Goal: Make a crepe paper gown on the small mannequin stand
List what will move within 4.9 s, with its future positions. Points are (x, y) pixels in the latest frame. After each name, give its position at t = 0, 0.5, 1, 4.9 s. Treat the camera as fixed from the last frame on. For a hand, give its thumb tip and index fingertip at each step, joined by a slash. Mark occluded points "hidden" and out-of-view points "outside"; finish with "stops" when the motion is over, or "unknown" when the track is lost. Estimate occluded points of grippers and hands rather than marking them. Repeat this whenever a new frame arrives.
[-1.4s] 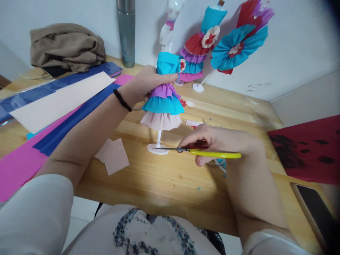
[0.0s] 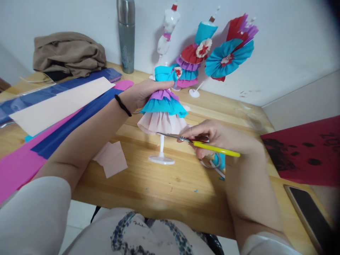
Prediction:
scissors with yellow and red handles: (198, 144) (198, 146) (199, 145) (190, 121)
right hand: (195, 161)/(182, 147) (193, 161)/(180, 150) (192, 162)/(179, 150) (192, 117)/(184, 109)

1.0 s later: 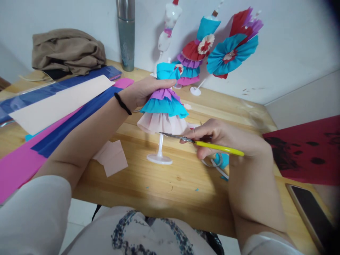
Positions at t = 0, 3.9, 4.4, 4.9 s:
small mannequin in teal, purple and pale pink paper gown: (164, 98) hidden (153, 78) (162, 82)
scissors with yellow and red handles: (201, 144) (192, 119) (207, 135) hidden
right hand: (193, 161)/(180, 149) (194, 115)/(185, 107) (196, 135)/(187, 130) unknown

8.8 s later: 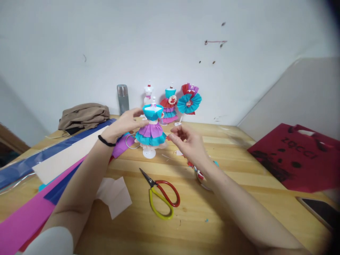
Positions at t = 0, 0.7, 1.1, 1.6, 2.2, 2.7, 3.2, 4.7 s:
small mannequin in teal, purple and pale pink paper gown: (151, 130) (151, 130) (152, 130) (158, 133) (159, 135) stops
left hand: (152, 122)/(151, 116) (157, 125)/(154, 123) (159, 122)/(155, 121) (160, 125)/(155, 111) (166, 128)/(164, 123) (166, 130)/(165, 125) (167, 128)/(164, 123) (165, 128)/(161, 122)
right hand: (168, 134)/(170, 134) (154, 130)/(154, 120) (155, 130)/(155, 123) (161, 128)/(158, 123) (168, 122)/(169, 115) (168, 122)/(168, 122) (173, 117)/(173, 112) (168, 121)/(168, 110)

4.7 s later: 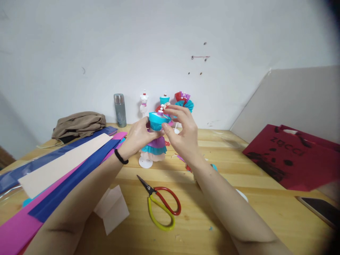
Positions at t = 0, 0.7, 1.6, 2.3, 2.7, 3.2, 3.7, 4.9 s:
left hand: (162, 131)/(157, 125) (152, 124)/(150, 109) (149, 115)/(152, 117) (151, 118)/(149, 111) (150, 117)/(149, 110) (149, 115)/(150, 111) (147, 113)/(150, 110) (147, 115)/(147, 111)
right hand: (163, 123)/(163, 112) (161, 119)/(158, 114) (158, 119)/(153, 116) (158, 120)/(153, 122) (160, 116)/(156, 115) (162, 115)/(158, 115) (163, 114)/(157, 118) (159, 116)/(155, 115)

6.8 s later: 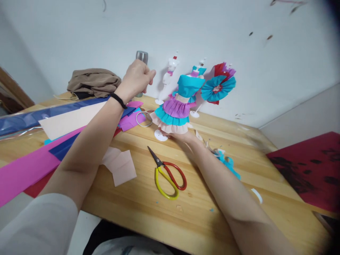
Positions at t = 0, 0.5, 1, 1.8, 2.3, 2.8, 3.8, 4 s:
left hand: (156, 74)/(150, 85) (161, 54)/(152, 86) (160, 54)/(153, 87) (161, 101)/(161, 100) unknown

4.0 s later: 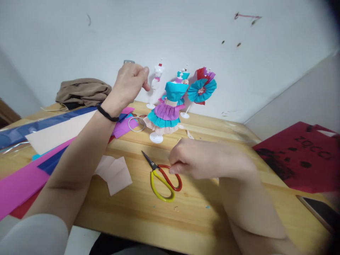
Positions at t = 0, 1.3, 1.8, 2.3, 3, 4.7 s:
small mannequin in teal, purple and pale pink paper gown: (167, 112) (166, 110) (175, 101) (176, 103) (171, 104) (170, 105)
left hand: (149, 72)/(151, 91) (147, 38)/(144, 81) unknown
right hand: (171, 169)/(186, 176) (155, 141)/(159, 141) (155, 132)/(157, 138) (161, 141)/(166, 147) (160, 142)/(160, 146) unknown

